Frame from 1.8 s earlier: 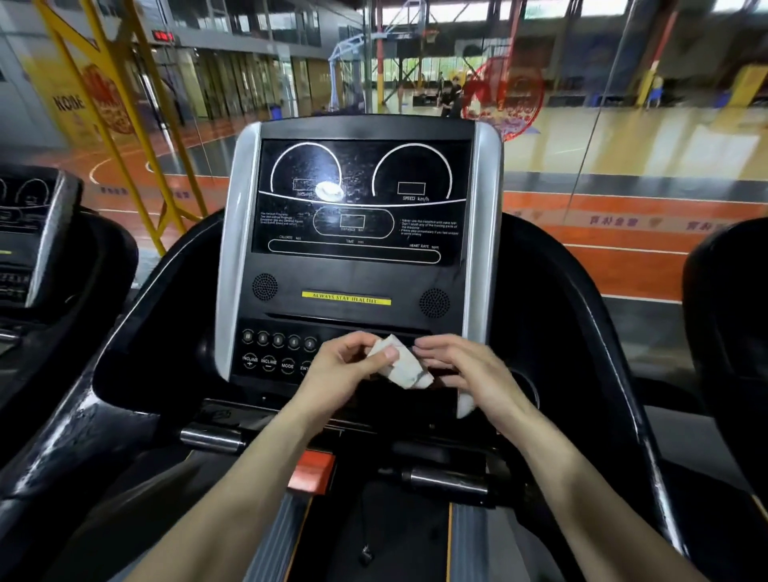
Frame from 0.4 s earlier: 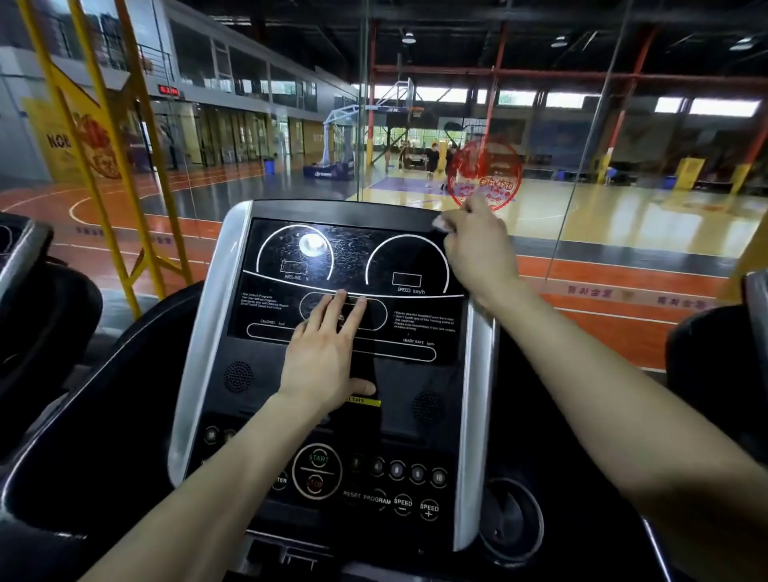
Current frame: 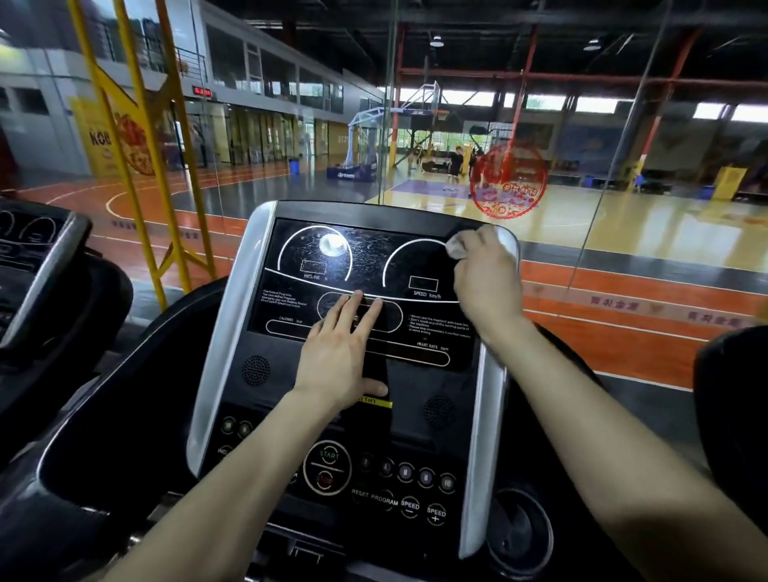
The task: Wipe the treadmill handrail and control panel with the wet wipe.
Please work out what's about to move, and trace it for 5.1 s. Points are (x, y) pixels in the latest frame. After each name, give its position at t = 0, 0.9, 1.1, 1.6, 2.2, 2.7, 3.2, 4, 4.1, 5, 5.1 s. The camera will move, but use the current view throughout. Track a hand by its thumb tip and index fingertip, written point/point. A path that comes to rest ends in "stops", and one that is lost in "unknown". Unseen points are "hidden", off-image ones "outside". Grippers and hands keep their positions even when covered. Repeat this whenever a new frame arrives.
white wet wipe: (457, 245) (323, 325) (424, 254) (434, 239) (260, 291) (275, 257) (281, 219) (316, 192) (258, 196) (391, 206) (474, 211)
left hand: (395, 387)/(378, 288) (308, 361)/(313, 275) (289, 366)/(288, 273) (292, 365)/(251, 277) (289, 365)/(234, 275) (286, 362)/(224, 279) (286, 363)/(224, 279) (289, 363)/(226, 277) (289, 365)/(226, 278) (288, 372)/(312, 253) (288, 371)/(313, 252)
right hand: (474, 265)/(458, 250) (342, 332)/(327, 326) (433, 270)/(426, 256) (442, 252)/(433, 238) (275, 295)/(263, 293) (280, 261)/(274, 269) (289, 228)/(279, 228) (321, 197)/(320, 191) (269, 203)/(263, 202) (399, 224)/(389, 213) (478, 225)/(471, 215)

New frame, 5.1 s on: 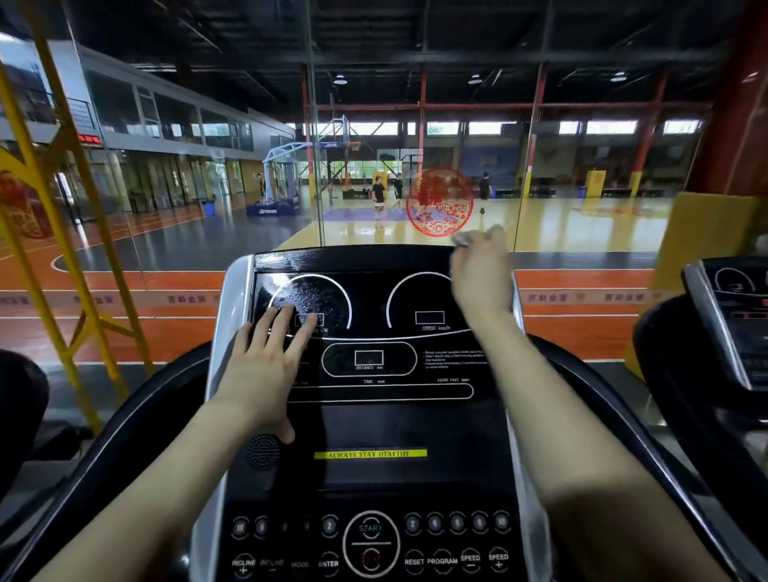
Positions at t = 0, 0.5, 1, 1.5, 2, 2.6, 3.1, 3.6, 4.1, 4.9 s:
white wet wipe: (462, 239) (491, 258) (479, 266) (486, 304) (505, 295) (515, 355) (540, 514) (546, 580) (525, 552) (402, 430)
left hand: (302, 442)/(308, 304) (439, 428)/(416, 300) (460, 432)/(442, 306) (460, 434)/(442, 309) (455, 431)/(439, 316) (452, 428)/(435, 334) (441, 431)/(432, 362) (437, 474)/(439, 423) (434, 483)/(437, 424) (348, 492)/(350, 478)
right hand: (469, 251)/(458, 242) (511, 263)/(499, 252) (492, 268)/(483, 267) (515, 312)/(493, 319) (523, 310)/(501, 300) (498, 382)/(512, 338) (532, 556)/(538, 492) outside/(546, 562) outside/(524, 528) (417, 444)/(409, 442)

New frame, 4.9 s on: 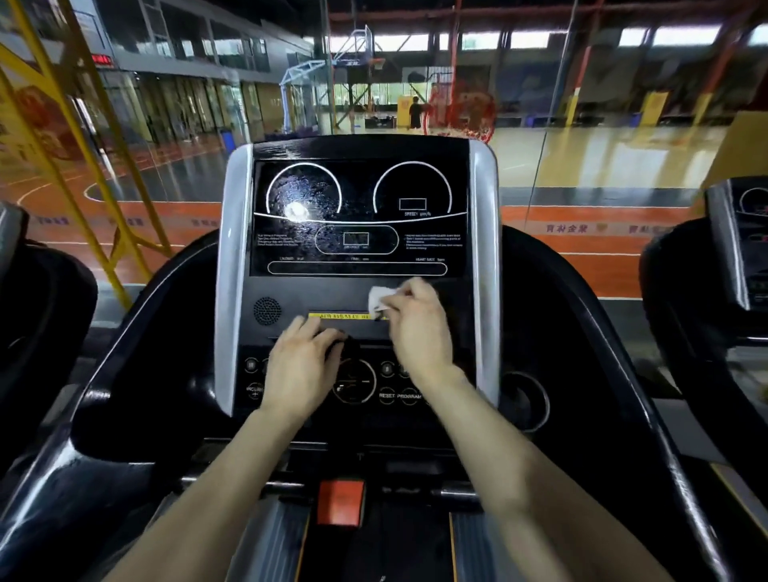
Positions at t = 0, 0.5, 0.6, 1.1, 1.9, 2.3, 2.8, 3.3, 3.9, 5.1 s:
white wet wipe: (382, 300) (340, 284) (330, 288) (351, 324) (455, 342) (449, 336) (430, 318) (363, 329) (343, 265) (254, 293)
left hand: (335, 345)/(338, 336) (309, 344)/(311, 343) (307, 344)/(312, 342) (314, 338)/(309, 346) (316, 339)/(309, 345) (309, 350)/(310, 342) (311, 367)/(310, 343) (260, 377)/(216, 305) (259, 383)/(209, 307) (259, 386)/(212, 308)
right hand: (394, 311)/(388, 310) (347, 298)/(346, 298) (337, 297)/(334, 298) (365, 329)/(370, 328) (470, 344)/(460, 345) (463, 342)/(452, 340) (442, 322)/(429, 318) (393, 344)/(364, 335) (355, 276)/(348, 264) (258, 295)/(252, 293)

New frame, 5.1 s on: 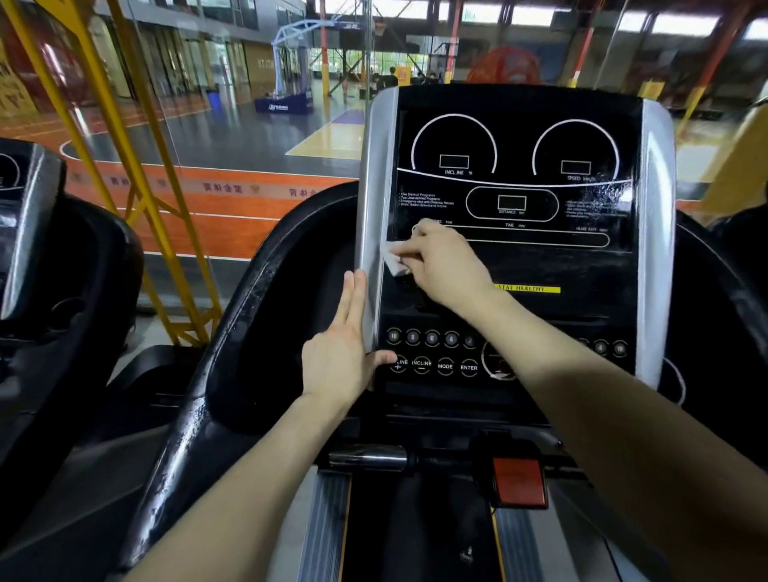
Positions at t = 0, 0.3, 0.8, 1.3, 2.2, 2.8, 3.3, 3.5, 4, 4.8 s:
white wet wipe: (395, 258) (392, 336) (478, 329) (400, 324) (595, 342) (619, 347) (569, 384) (540, 397) (516, 400) (373, 380)
left hand: (400, 358)/(357, 272) (393, 356)/(356, 272) (390, 375)/(358, 271) (343, 364)/(352, 276) (384, 371)/(358, 293) (458, 416)/(454, 381) (433, 467)/(455, 387) (437, 456)/(455, 387) (437, 457)/(433, 409) (343, 427)/(319, 427)
right hand: (402, 261)/(391, 258) (414, 360)/(404, 337) (485, 344)/(479, 330) (405, 366)/(408, 327) (613, 357)/(604, 351) (625, 362)/(619, 357) (575, 398)/(574, 385) (550, 409)/(547, 388) (528, 406)/(522, 392) (374, 385)/(371, 373)

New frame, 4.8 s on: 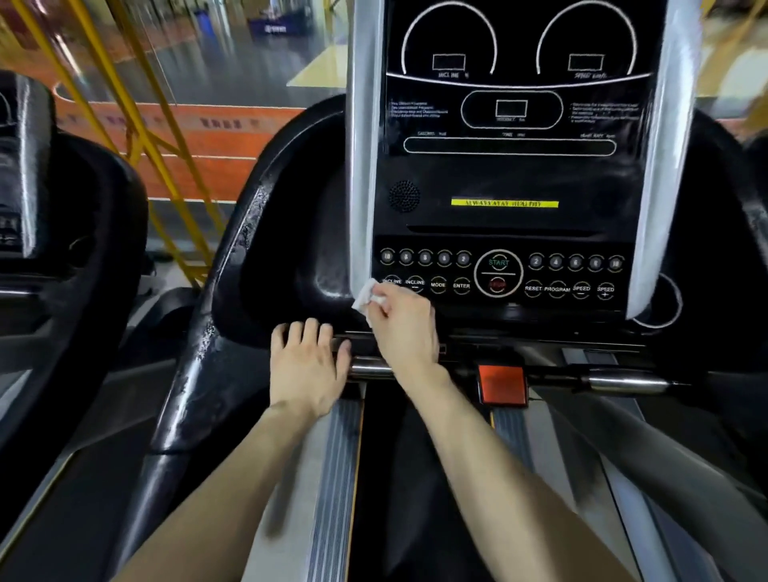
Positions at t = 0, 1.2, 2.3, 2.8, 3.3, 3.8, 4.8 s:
white wet wipe: (367, 298) (334, 143) (347, 5) (357, 28) (355, 243) (357, 368) outside
left hand: (343, 342)/(322, 344) (335, 326)/(324, 323) (295, 190)/(275, 135) (294, 192)/(275, 136) (300, 203)/(285, 164) (319, 352)/(347, 344) outside
right hand: (368, 302)/(366, 292) (342, 147)/(342, 153) outside/(361, 12) (366, 24)/(361, 29) (369, 235)/(361, 240) (368, 361)/(356, 366) outside

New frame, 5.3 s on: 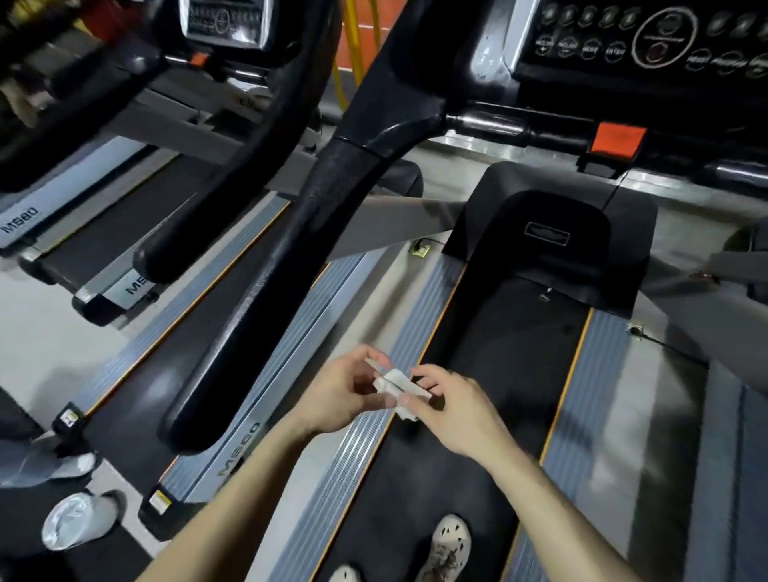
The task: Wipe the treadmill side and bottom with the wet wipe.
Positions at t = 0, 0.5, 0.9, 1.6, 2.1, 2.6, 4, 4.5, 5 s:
white wet wipe: (401, 390) (324, 474) (283, 514) (305, 400) (299, 408) (239, 476) outside outside outside
left hand: (400, 400)/(387, 370) (251, 478)/(257, 458) (189, 442)/(200, 431) (230, 388)/(257, 374) (224, 389)/(246, 387) (222, 394)/(235, 393) (248, 552)/(267, 546) (264, 562)/(300, 575) (282, 557)/(309, 573)
right hand: (401, 394)/(409, 377) (330, 481)/(333, 469) (293, 517)/(294, 502) (314, 408)/(314, 398) (304, 415)/(305, 408) (238, 481)/(243, 486) outside outside outside

